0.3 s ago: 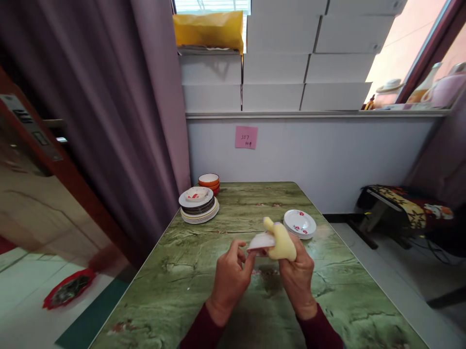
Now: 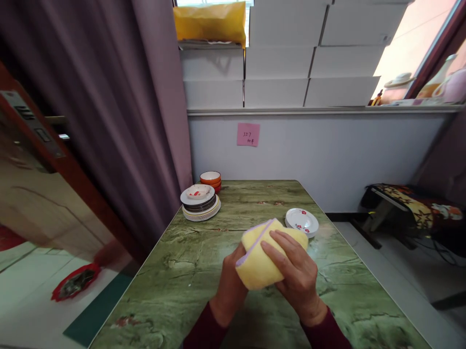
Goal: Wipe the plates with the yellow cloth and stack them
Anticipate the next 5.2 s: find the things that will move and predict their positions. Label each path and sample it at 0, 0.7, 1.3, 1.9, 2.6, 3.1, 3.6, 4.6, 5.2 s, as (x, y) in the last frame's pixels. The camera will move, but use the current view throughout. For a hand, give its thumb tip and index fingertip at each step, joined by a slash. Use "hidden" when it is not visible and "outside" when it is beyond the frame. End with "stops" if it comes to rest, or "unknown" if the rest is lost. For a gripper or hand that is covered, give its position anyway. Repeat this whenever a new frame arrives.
yellow cloth: (264, 254) (279, 245) (278, 243) (268, 263) (259, 252) (275, 279) (248, 252) (275, 246) (268, 258)
pink square dish with cartoon print: (262, 243) (259, 245) (256, 247) (251, 248) (241, 248) (234, 248) (247, 275) (256, 241) (224, 244)
right hand: (280, 259)/(265, 244) (272, 247)/(279, 234) (271, 248)/(281, 230) (263, 243)/(260, 237) (249, 261)/(239, 250) (276, 256)/(267, 243) (263, 262)/(250, 238) (267, 245)/(274, 235) (268, 263)/(284, 237)

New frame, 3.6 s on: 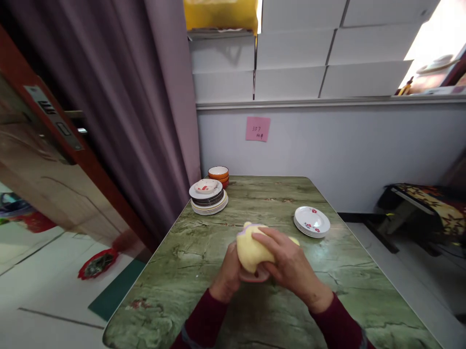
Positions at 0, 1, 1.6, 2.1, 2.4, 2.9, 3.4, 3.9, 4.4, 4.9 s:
yellow cloth: (254, 248) (283, 244) (275, 256) (238, 259) (233, 244) (261, 233) (251, 238) (276, 240) (261, 245) (279, 247)
pink square dish with cartoon print: (253, 271) (263, 238) (231, 239) (234, 242) (236, 244) (240, 247) (244, 247) (249, 246) (256, 240) (263, 232)
left hand: (255, 241)/(256, 240) (238, 233)/(251, 230) (217, 226)/(229, 222) (248, 246)/(258, 239) (239, 240)/(248, 233) (229, 231)/(239, 225) unknown
right hand: (270, 260)/(257, 234) (274, 243)/(282, 233) (275, 261)/(293, 236) (221, 281)/(222, 255) (235, 248)/(234, 233) (264, 243)/(264, 230) (255, 249)/(256, 229) (289, 232)/(272, 226) (266, 256)/(261, 231) (270, 244)/(269, 232)

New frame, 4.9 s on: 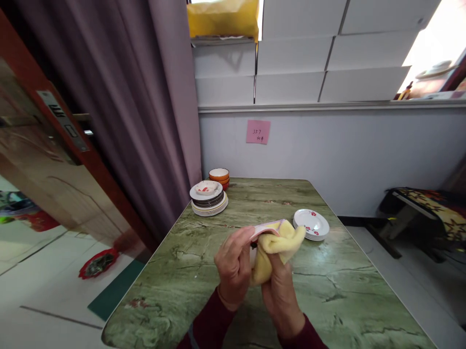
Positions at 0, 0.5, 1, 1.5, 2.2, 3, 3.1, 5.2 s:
yellow cloth: (276, 248) (285, 243) (282, 254) (292, 242) (260, 252) (249, 258) (249, 257) hidden
pink square dish with cartoon print: (261, 234) (264, 239) (256, 251) (268, 243) (222, 206) (206, 187) stops
left hand: (249, 243)/(252, 234) (256, 246)/(249, 227) (256, 253)/(260, 249) (269, 252)/(262, 248) (209, 207)/(211, 203) unknown
right hand: (267, 245)/(267, 233) (283, 248)/(284, 232) (273, 252)/(281, 233) (280, 242)/(286, 236) (263, 249)/(260, 239) (254, 245)/(256, 236) (253, 243)/(256, 233) unknown

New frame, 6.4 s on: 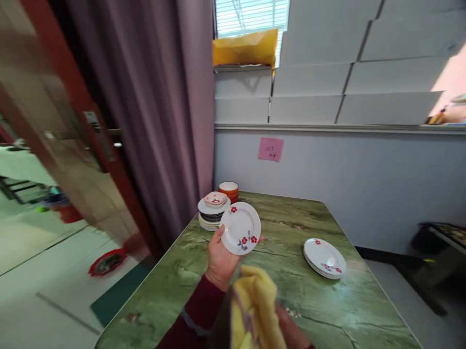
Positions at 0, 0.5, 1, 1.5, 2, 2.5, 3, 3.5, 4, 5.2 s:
yellow cloth: (255, 308) (236, 269) (252, 242) (270, 267) (275, 253) (291, 271) (249, 271) (289, 257) (288, 261) (267, 271)
white plate with red flowers: (240, 228) (236, 247) (231, 270) (247, 259) (241, 279) (223, 248) (250, 257) (237, 263) (249, 269) (246, 257)
left hand: (225, 223)/(236, 213) (233, 255)/(245, 242) (231, 248)/(239, 243) (246, 263)/(249, 251) (246, 261)/(252, 261) (222, 243)/(225, 233) (235, 251)/(250, 249) (234, 252)/(232, 242) (247, 256)/(247, 248) (247, 252)/(249, 246)
right hand: (263, 296)/(253, 294) (231, 299)/(234, 261) (248, 249)/(258, 233) (262, 265)/(271, 256) (268, 266)/(274, 238) (299, 264)/(291, 252) (246, 280)/(237, 257) (304, 250)/(289, 238) (307, 256)/(284, 243) (267, 261)/(270, 253)

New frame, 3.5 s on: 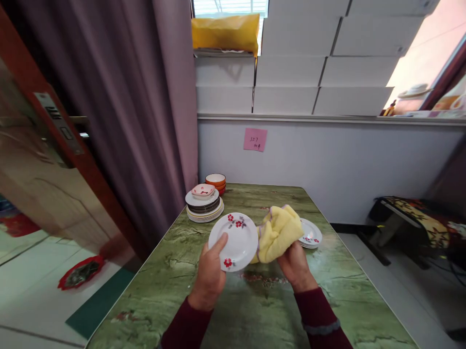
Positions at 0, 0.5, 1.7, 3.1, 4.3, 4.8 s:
yellow cloth: (278, 234) (277, 236) (260, 248) (269, 255) (239, 244) (287, 225)
white plate with red flowers: (233, 241) (244, 246) (243, 234) (245, 265) (257, 229) (234, 243)
left hand: (228, 235)/(226, 227) (240, 237)/(240, 231) (241, 233)/(242, 229) (252, 243)/(251, 254) (244, 230)/(245, 230) (220, 228)/(227, 226)
right hand: (290, 225)/(277, 218) (293, 229)/(273, 222) (260, 238)/(261, 233) (260, 252)/(257, 239) (246, 248)/(247, 228) (288, 220)/(290, 215)

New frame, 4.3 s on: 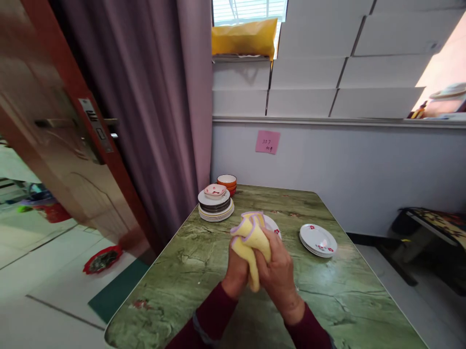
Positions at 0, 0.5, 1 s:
yellow cloth: (250, 244) (299, 229) (286, 241)
white plate with red flowers: (269, 231) (245, 243) (254, 250)
left hand: (256, 231)/(256, 230) (232, 227)/(238, 225) (255, 227)/(258, 237)
right hand: (258, 249)/(259, 229) (300, 224)/(303, 220) (286, 233)/(279, 230)

